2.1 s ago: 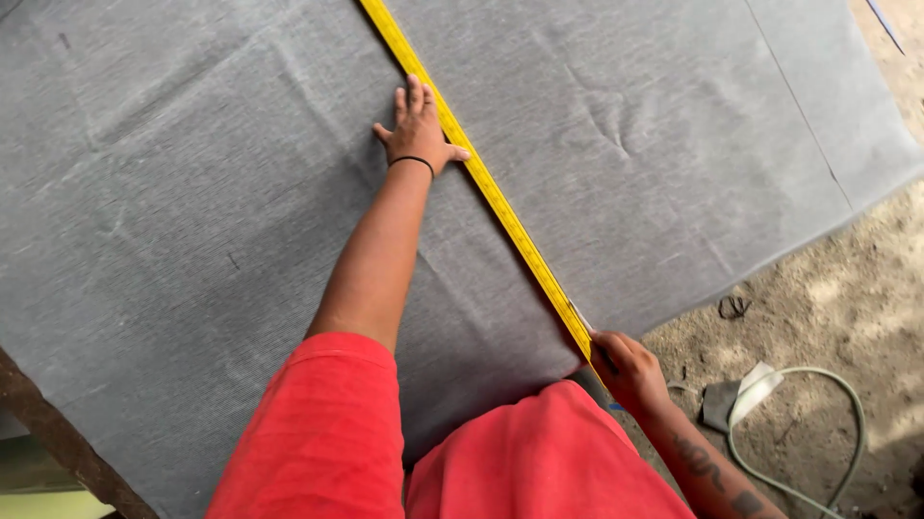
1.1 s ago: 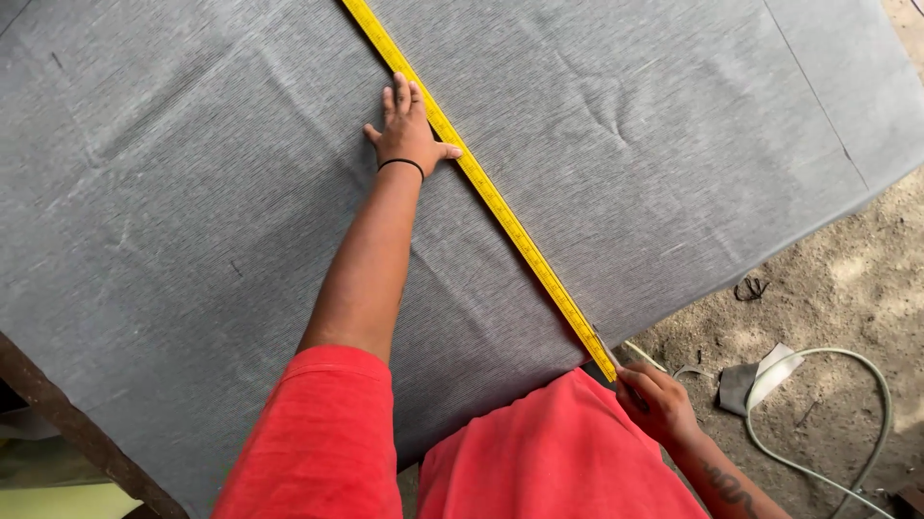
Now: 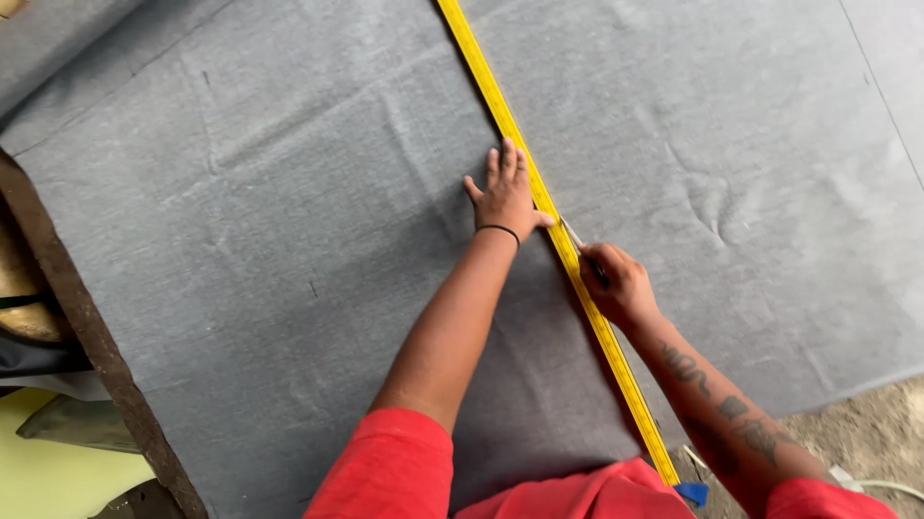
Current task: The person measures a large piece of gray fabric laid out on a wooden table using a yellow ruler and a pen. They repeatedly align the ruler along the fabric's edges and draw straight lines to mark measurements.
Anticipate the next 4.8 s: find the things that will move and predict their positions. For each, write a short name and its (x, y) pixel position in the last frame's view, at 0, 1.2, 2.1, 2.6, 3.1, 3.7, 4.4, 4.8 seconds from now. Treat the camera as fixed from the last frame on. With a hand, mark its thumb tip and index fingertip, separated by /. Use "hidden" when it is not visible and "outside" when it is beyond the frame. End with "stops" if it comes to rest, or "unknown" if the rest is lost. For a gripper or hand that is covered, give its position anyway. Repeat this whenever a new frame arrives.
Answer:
yellow ruler: (525, 166) (496, 100) (498, 93) (518, 142) (538, 214) (466, 406) (380, 414) (290, 443)
pen: (579, 245) (507, 90) (562, 181) (592, 230) (630, 388) outside outside outside
left hand: (551, 222)/(520, 154) (547, 213)/(517, 148) (557, 223)/(522, 151) (552, 219)/(523, 154) (544, 230)/(514, 163) (492, 471)/(457, 442) outside outside
right hand: (581, 262)/(583, 254) (505, 98)/(506, 95) outside (587, 243)/(589, 237) (664, 481)/(669, 469) outside outside outside

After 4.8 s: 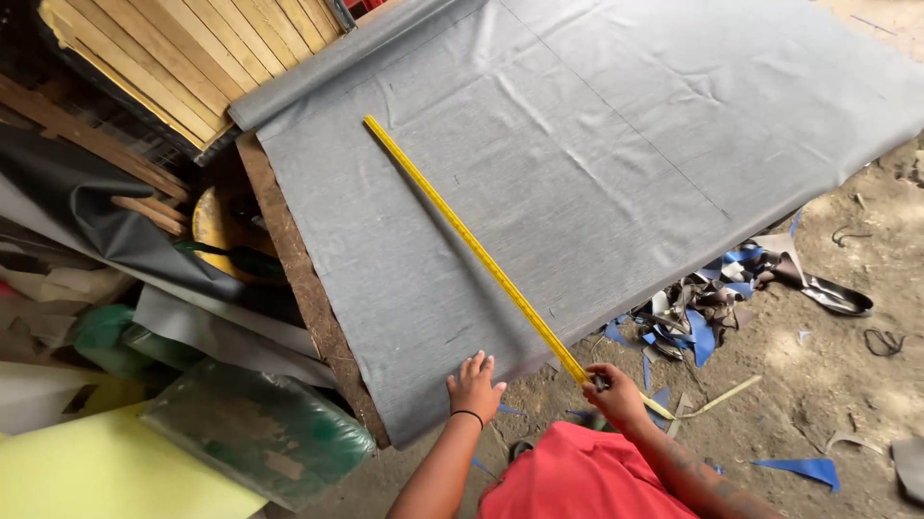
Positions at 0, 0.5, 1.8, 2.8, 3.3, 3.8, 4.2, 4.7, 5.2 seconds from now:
yellow ruler: (474, 247) (484, 234) (475, 210) (471, 209) (474, 210) (474, 207) stops
pen: (599, 381) (600, 351) (593, 358) stops
left hand: (502, 383)/(489, 358) (506, 361)/(490, 348) (516, 289)/(495, 254) (514, 288)/(493, 255) stops
right hand: (584, 387)/(585, 373) (575, 353)/(592, 341) (567, 353)/(581, 350) (567, 347)/(579, 346) (564, 346)/(577, 344) (562, 346)/(576, 343) stops

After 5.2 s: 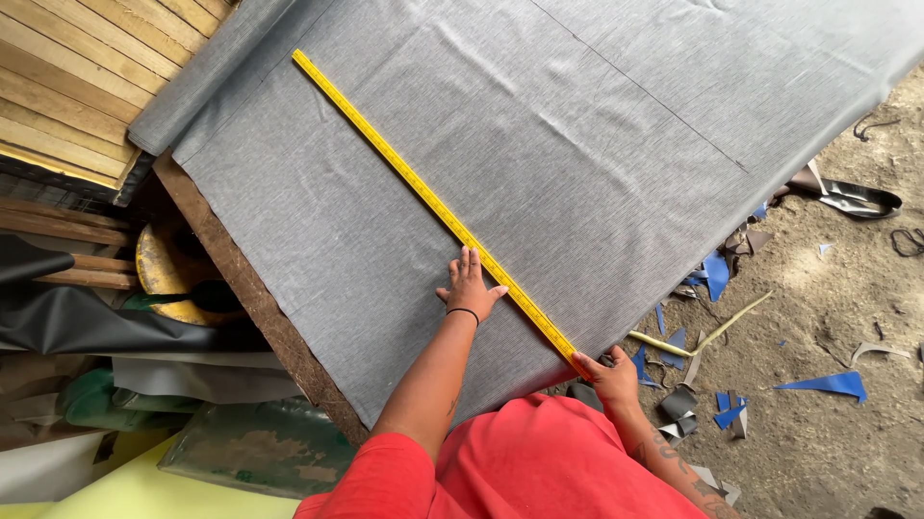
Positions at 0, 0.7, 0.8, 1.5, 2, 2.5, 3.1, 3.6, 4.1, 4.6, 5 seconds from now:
yellow ruler: (437, 206) (437, 208) (435, 207) (431, 197) (432, 199) (432, 200) (431, 197) (429, 194) (431, 198) (430, 197) (422, 189)
pen: (606, 359) (607, 361) (606, 362) (607, 361) (606, 360) (618, 373) (611, 378) (588, 354) (593, 361) (592, 358) (571, 338)
left hand: (503, 288)/(474, 252) (486, 260)/(448, 225) (478, 251)/(439, 215) (463, 233)/(424, 189) stops
right hand: (571, 351)/(591, 347) (573, 351)/(593, 347) (572, 352)/(593, 348) (571, 351)/(593, 348) (570, 351)/(592, 348) (636, 354)/(623, 358) (609, 379)/(603, 370) (591, 359)/(587, 348) (599, 373)/(594, 362) (601, 371)/(593, 363) (573, 347)/(570, 335)

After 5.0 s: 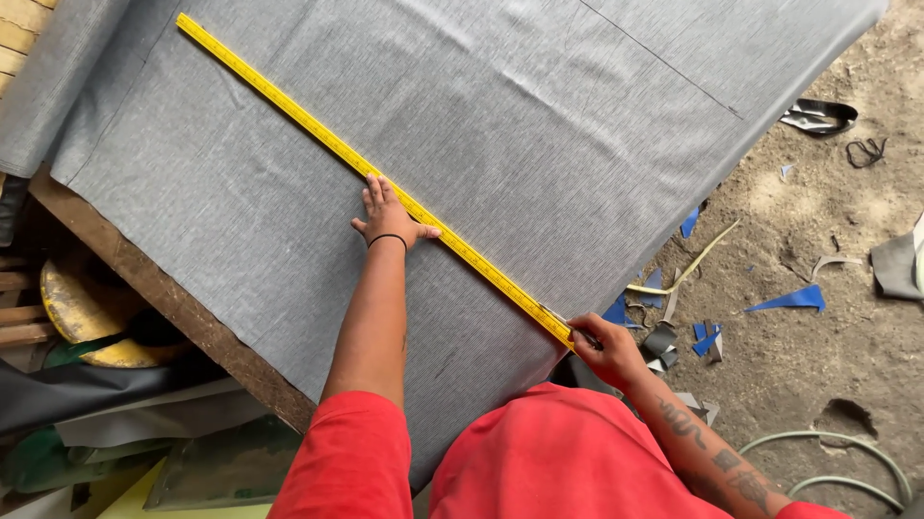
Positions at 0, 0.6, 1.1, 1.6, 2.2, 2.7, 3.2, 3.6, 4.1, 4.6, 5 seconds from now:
yellow ruler: (380, 182) (375, 178) (372, 176) (371, 173) (370, 175) (366, 173) (355, 161) (353, 148) (332, 144) (372, 172) (380, 178)
pen: (570, 327) (541, 305) (466, 236) (528, 287) (439, 214) (351, 140) (250, 61) (206, 17) (297, 91) (521, 270) (608, 354)
left hand: (439, 232)/(383, 181) (440, 236)/(384, 182) (441, 236)/(384, 182) (441, 235)/(385, 181) (440, 237)/(384, 183) (432, 233)/(377, 181) (436, 237)/(386, 184) (469, 241)/(371, 175) (443, 229)/(343, 169) (452, 238)/(390, 182) (448, 237)/(385, 181)
right hand: (575, 336)/(569, 323) (544, 316)/(541, 304) (469, 252)/(467, 235) (532, 302)/(526, 284) (444, 230)/(442, 214) (358, 152)/(353, 141) (258, 63)/(252, 64) (204, 16)/(211, 20) (300, 93)/(314, 95) (536, 285)/(524, 274) (618, 371)/(608, 359)

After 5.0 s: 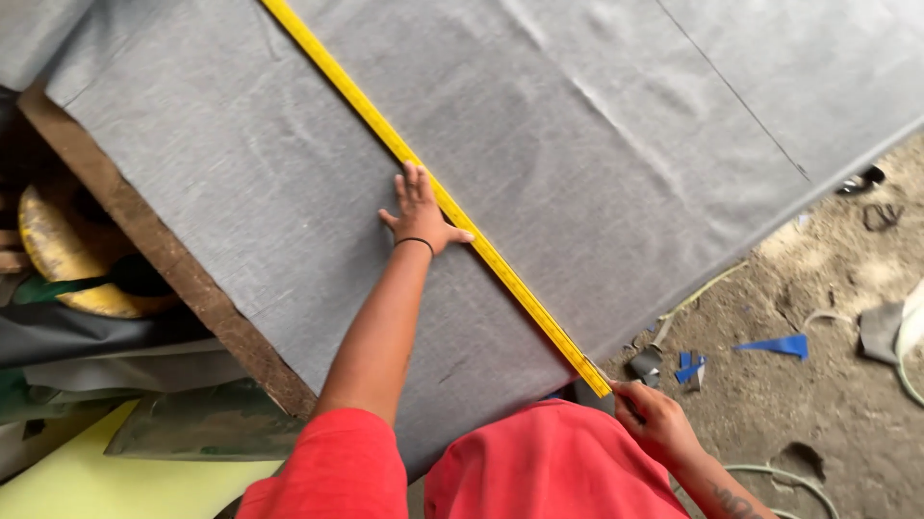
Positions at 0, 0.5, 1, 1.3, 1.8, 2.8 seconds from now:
yellow ruler: (413, 166) (414, 170) (407, 162) (410, 168) (398, 157) (399, 142)
pen: (612, 385) (607, 385) (566, 332) (521, 277) (425, 162) outside
right hand: (620, 403)/(612, 389) (614, 397)/(607, 389) (569, 347)/(567, 337) (526, 292)/(525, 283) (433, 178)/(428, 169) outside

